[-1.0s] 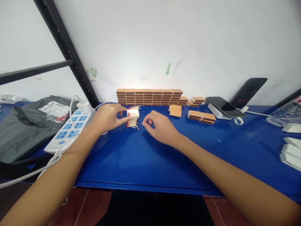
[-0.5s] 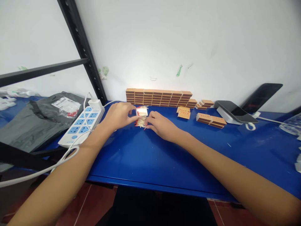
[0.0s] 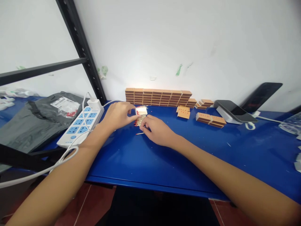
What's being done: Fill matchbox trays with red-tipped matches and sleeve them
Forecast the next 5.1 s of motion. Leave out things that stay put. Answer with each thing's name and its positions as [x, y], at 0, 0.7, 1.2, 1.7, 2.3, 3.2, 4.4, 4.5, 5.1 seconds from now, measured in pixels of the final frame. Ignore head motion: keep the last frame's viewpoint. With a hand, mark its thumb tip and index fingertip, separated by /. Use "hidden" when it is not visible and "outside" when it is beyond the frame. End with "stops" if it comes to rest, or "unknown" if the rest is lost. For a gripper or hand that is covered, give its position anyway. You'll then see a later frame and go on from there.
white matchbox tray with matches: [141, 111] [140, 111] [141, 111] [140, 111] [141, 112] [147, 117] [144, 113] stops
small bunch of red-tipped matches: hidden hidden [152, 130] [150, 131] [139, 134] [149, 115] hidden hidden hidden
left hand: [139, 115]/[133, 113] [138, 115]/[132, 113] [140, 115]/[133, 114] [140, 115]/[133, 114] [138, 115]/[133, 114] [147, 123]/[138, 119] [143, 118]/[136, 115] stops
right hand: [143, 126]/[143, 129] [147, 125]/[147, 128] [156, 126]/[157, 128] [154, 129]/[156, 132] [144, 133]/[144, 134] [156, 116]/[155, 117] [153, 127]/[150, 128] [153, 127]/[152, 129] [156, 122]/[154, 123]

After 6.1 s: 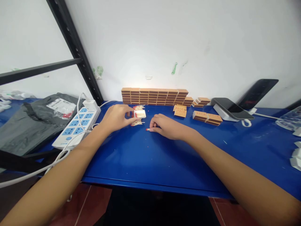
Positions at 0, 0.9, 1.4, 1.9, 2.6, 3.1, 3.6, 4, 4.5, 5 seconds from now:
small bunch of red-tipped matches: [149, 129] [148, 130] [149, 130] [146, 130] [143, 131] [152, 128] [150, 136] [151, 132] [149, 137] [148, 123]
left hand: [139, 118]/[133, 116] [139, 119]/[133, 116] [139, 119]/[134, 115] [139, 119]/[133, 117] [139, 119]/[133, 117] [140, 119]/[134, 116] [139, 119]/[134, 116] [140, 119]/[134, 116] [139, 120]/[134, 116] [143, 123]/[135, 119]
right hand: [150, 129]/[152, 130] [150, 129]/[147, 129] [152, 129]/[154, 130] [149, 128]/[150, 131] [146, 130]/[146, 134] [154, 128]/[155, 131] [152, 138]/[155, 142] [155, 134]/[156, 136] [154, 137]/[157, 142] [154, 122]/[153, 125]

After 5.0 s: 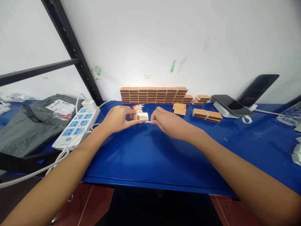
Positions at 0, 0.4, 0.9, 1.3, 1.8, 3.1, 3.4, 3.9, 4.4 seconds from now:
white matchbox tray with matches: [142, 117] [148, 122] [137, 110] [137, 111] stops
small bunch of red-tipped matches: hidden hidden hidden hidden hidden [144, 121] [141, 129] [140, 130] [141, 132]
left hand: [142, 122]/[134, 119] [148, 129]/[141, 123] [136, 115]/[130, 112] stops
right hand: [153, 121]/[153, 124] [153, 120]/[151, 123] [148, 120]/[146, 120] [143, 123]/[143, 126] [141, 127]/[140, 127] [147, 120]/[149, 123] [145, 126]/[146, 129] [144, 127]/[145, 130] [145, 129]/[146, 132]

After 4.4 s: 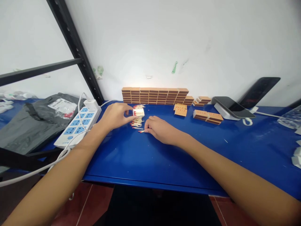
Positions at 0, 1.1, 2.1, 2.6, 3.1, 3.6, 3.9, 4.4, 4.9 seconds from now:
white matchbox tray with matches: [139, 112] [147, 121] [138, 111] [139, 110] [139, 111] [139, 113] [146, 119] [146, 119] [138, 110]
small bunch of red-tipped matches: [142, 132] [147, 119] hidden hidden hidden hidden hidden hidden hidden
small bunch of red-tipped matches: hidden hidden hidden [138, 128] [138, 131] [140, 128] [146, 117] hidden hidden
left hand: [136, 116]/[131, 114] [147, 127]/[140, 122] [136, 114]/[131, 114] [136, 115]/[131, 113] [136, 116]/[131, 114] [137, 117]/[133, 114] [144, 124]/[139, 119] [145, 124]/[139, 119] [138, 114]/[132, 113]
right hand: [146, 129]/[147, 132] [150, 119]/[151, 121] [139, 125]/[140, 128] [143, 126]/[143, 127] [142, 128]/[143, 130] [145, 125]/[145, 128] [149, 116]/[149, 119] [149, 118]/[149, 118] [144, 121]/[144, 122]

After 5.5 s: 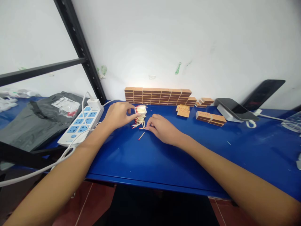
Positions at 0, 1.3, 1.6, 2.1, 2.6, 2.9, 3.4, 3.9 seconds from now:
white matchbox tray with matches: [141, 110] [141, 111] [142, 112] [145, 115] [146, 116] [147, 117] [148, 117] [142, 110]
small bunch of red-tipped matches: [142, 129] [139, 136] [138, 134] [148, 116] [148, 116] [148, 116] hidden hidden
left hand: [139, 114]/[133, 113] [140, 115]/[134, 115] [140, 116]/[135, 114] [144, 120]/[138, 117] [145, 122]/[138, 118] [146, 123]/[138, 120] [147, 124]/[140, 120] [143, 114]/[135, 114]
right hand: [145, 127]/[148, 129] [142, 134]/[145, 138] [141, 132]/[144, 135] [154, 115]/[154, 118] [153, 115]/[153, 118] [153, 116]/[152, 119] [152, 118]/[152, 118] [150, 123]/[147, 124]

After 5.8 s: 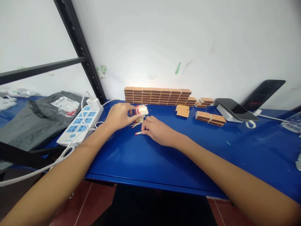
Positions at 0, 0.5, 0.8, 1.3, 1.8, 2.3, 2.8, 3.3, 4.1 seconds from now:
white matchbox tray with matches: [142, 110] [143, 112] [142, 111] [142, 110] [142, 110] [145, 114] [147, 117] [148, 118] [140, 109]
small bunch of red-tipped matches: [139, 133] [144, 130] [143, 133] [136, 130] [137, 131] [146, 114] hidden hidden hidden
left hand: [141, 115]/[135, 114] [142, 117]/[136, 115] [141, 116]/[135, 114] [141, 115]/[135, 113] [140, 115]/[135, 113] [144, 119]/[137, 117] [147, 122]/[139, 120] [148, 123]/[140, 120] [141, 113]/[133, 113]
right hand: [142, 131]/[143, 133] [146, 125]/[147, 128] [145, 131]/[145, 132] [139, 129]/[137, 128] [139, 129]/[140, 130] [149, 116]/[149, 118] [150, 116]/[150, 117] [150, 116]/[151, 118] [146, 119]/[146, 121]

